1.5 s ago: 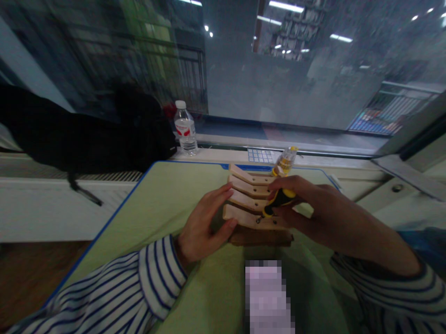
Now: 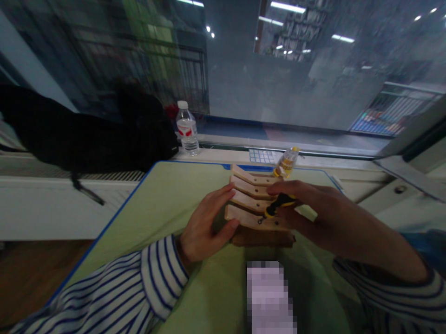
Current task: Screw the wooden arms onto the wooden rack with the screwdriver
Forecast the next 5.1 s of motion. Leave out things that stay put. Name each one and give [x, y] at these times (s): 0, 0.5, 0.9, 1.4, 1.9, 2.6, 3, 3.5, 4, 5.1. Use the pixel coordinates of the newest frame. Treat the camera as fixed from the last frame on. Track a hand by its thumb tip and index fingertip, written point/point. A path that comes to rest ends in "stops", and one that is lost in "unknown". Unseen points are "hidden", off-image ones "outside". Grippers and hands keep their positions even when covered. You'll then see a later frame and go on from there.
right hand: [286, 211]/[265, 193] [283, 212]/[269, 194] [280, 213]/[271, 199] [283, 215]/[266, 197] [284, 216]/[264, 195] [283, 214]/[265, 186] [282, 212]/[267, 184] [285, 214]/[266, 189] [285, 213]/[267, 189] [279, 216]/[271, 198]

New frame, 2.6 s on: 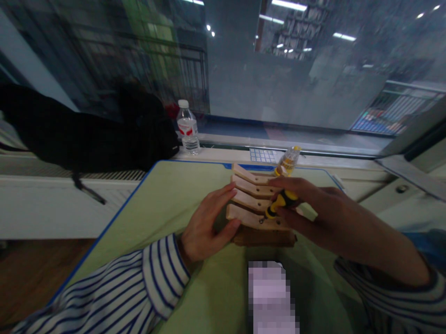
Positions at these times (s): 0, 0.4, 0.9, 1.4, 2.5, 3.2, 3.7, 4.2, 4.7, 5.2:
right hand: [285, 213]/[266, 185] [284, 211]/[268, 184] [287, 213]/[267, 188] [287, 212]/[268, 188] [280, 215]/[273, 198] [285, 213]/[266, 192] [284, 214]/[272, 196] [281, 214]/[273, 197] [274, 218]/[259, 200] [278, 208]/[259, 184]

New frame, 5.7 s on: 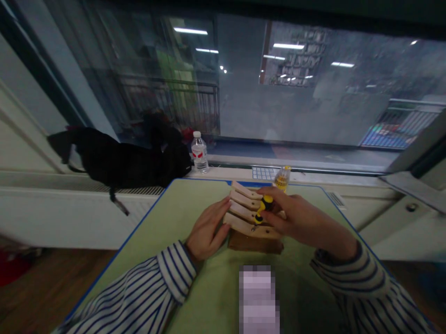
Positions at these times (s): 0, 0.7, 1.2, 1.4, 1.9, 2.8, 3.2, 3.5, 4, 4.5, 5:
right hand: [263, 214]/[253, 195] [264, 216]/[262, 204] [259, 216]/[259, 206] [259, 218]/[262, 208] [260, 220]/[262, 211] [265, 219]/[255, 204] [261, 217]/[253, 198] [258, 217]/[255, 201] [257, 218]/[250, 201] [262, 218]/[251, 197] [259, 218]/[251, 196]

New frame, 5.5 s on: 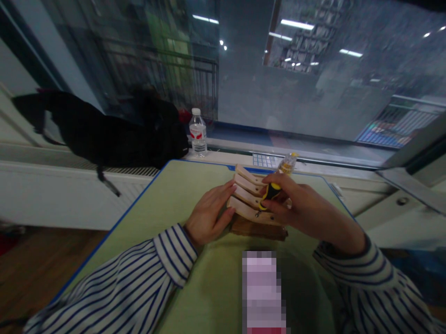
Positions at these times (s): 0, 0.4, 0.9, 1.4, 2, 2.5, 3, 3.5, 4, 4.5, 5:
right hand: [266, 204]/[260, 185] [264, 202]/[261, 185] [273, 198]/[261, 178] [272, 200]/[261, 181] [271, 201]/[263, 186] [271, 201]/[264, 189] [275, 203]/[264, 190] [268, 203]/[267, 194] [272, 206]/[265, 185] [274, 204]/[267, 189] [271, 203]/[268, 190]

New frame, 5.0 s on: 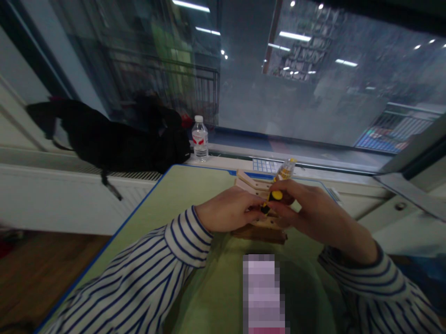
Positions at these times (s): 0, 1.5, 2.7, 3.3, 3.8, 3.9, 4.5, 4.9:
left hand: [263, 216]/[272, 217] [263, 215]/[263, 218] [268, 214]/[259, 218] [268, 215]/[265, 214] [265, 215]/[264, 217] stops

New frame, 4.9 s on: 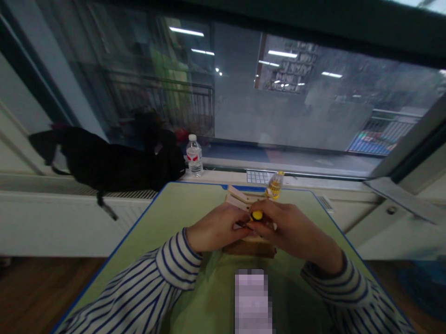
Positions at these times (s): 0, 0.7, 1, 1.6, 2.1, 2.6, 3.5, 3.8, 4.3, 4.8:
left hand: [255, 231]/[253, 234] [253, 231]/[252, 233] [252, 231]/[253, 231] [259, 231]/[258, 232] [259, 230]/[258, 232] [256, 231]/[258, 229] [262, 232]/[260, 231] [259, 232]/[261, 228] [259, 230]/[263, 233] [258, 234]/[257, 232]
right hand: [252, 227]/[250, 217] [251, 222]/[248, 213] [250, 224]/[248, 213] [250, 225]/[247, 212] [259, 219]/[247, 211] [258, 219]/[247, 212] [256, 225]/[250, 210] [259, 223]/[243, 211] [253, 225]/[252, 220] [251, 227]/[245, 215]

